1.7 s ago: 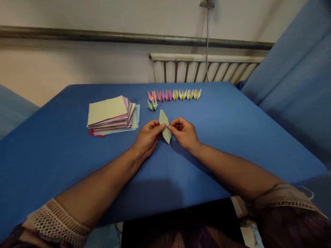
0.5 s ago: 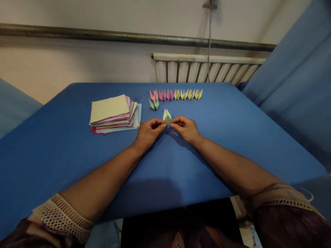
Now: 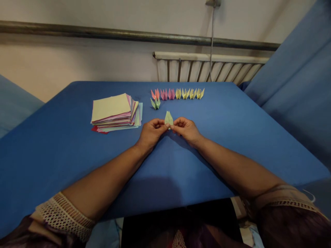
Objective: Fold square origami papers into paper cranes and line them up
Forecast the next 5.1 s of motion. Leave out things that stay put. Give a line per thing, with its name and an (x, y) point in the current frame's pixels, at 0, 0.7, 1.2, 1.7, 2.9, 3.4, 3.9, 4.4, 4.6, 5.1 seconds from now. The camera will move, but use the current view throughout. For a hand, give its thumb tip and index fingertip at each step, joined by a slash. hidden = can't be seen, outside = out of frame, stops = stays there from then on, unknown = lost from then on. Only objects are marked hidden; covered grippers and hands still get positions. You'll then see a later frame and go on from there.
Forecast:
left hand: (172, 124)/(166, 125) (167, 117)/(167, 127) (173, 125)/(168, 124) (169, 124)/(166, 124) (173, 125)/(169, 121) (175, 125)/(170, 123) (174, 125)/(168, 123) (174, 126)/(167, 122) (174, 125)/(167, 124) (171, 121)/(167, 124)

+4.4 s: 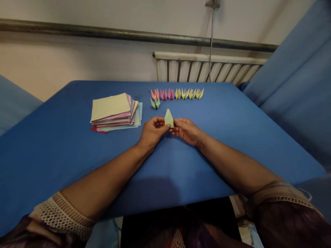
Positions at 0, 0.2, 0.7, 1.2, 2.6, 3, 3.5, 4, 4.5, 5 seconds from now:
light green origami paper crane: (169, 119) (171, 119) (168, 121) (166, 125) (166, 120) (165, 121) (168, 122) (168, 123) stops
left hand: (174, 125)/(167, 122) (174, 125)/(167, 124) (171, 121)/(167, 123) (167, 118)/(164, 124) (171, 124)/(167, 124) (170, 123)/(162, 124) (173, 127)/(168, 121) stops
right hand: (173, 121)/(171, 124) (170, 125)/(173, 125) (165, 125)/(171, 127) (164, 130)/(170, 131) (168, 126)/(172, 128) (169, 127)/(171, 131) (173, 123)/(174, 123) (173, 125)/(172, 124) (172, 121)/(175, 123) (175, 123)/(174, 120)

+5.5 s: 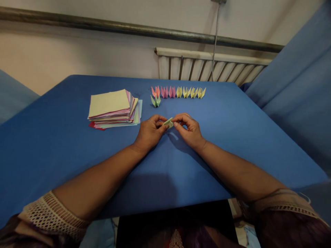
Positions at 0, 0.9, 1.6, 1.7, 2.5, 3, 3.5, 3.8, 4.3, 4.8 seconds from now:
light green origami paper crane: (169, 124) (172, 132) (173, 133) (172, 129) (166, 121) (169, 117) (167, 122) (166, 123) (171, 131) (172, 132)
left hand: (171, 125)/(168, 122) (175, 134)/(171, 134) (180, 134)/(175, 133) (178, 131)/(172, 129) (171, 122)/(166, 121) (171, 123)/(165, 125) (172, 123)/(169, 124) (173, 124)/(170, 123) (180, 131)/(173, 136) (182, 134)/(176, 136)
right hand: (175, 123)/(173, 124) (173, 126)/(173, 127) (169, 126)/(172, 127) (171, 122)/(173, 122) (163, 130)/(168, 134) (167, 125)/(174, 130) (166, 128)/(172, 133) (167, 131)/(170, 136) (171, 126)/(171, 128) (170, 127)/(171, 129)

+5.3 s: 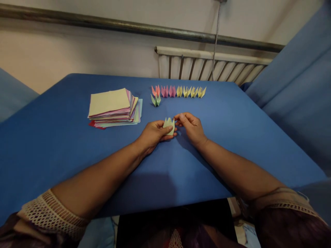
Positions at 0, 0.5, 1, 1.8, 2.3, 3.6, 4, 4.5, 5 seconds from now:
left hand: (175, 127)/(175, 126) (172, 124)/(173, 124) (175, 125)/(174, 127) (177, 124)/(174, 126) (176, 123)/(173, 126) (175, 122)/(172, 125) (171, 120)/(171, 120) stops
right hand: (180, 114)/(175, 119) (172, 121)/(173, 121) (175, 125)/(172, 122) (176, 125)/(172, 125) (176, 124)/(174, 125) (175, 126)/(174, 127) stops

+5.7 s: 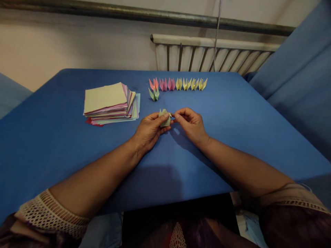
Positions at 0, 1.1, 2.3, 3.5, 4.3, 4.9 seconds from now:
light green origami paper crane: (165, 118) (166, 119) (170, 119) (169, 118) (172, 117) (173, 118)

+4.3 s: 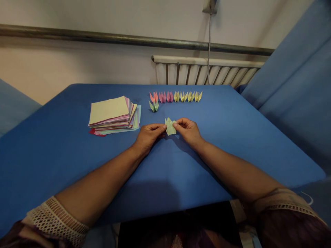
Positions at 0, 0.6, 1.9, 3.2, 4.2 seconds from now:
right hand: (172, 124)/(175, 127) (173, 123)/(174, 127) (168, 130)/(172, 126) (173, 131)/(171, 132) (171, 129)/(171, 129)

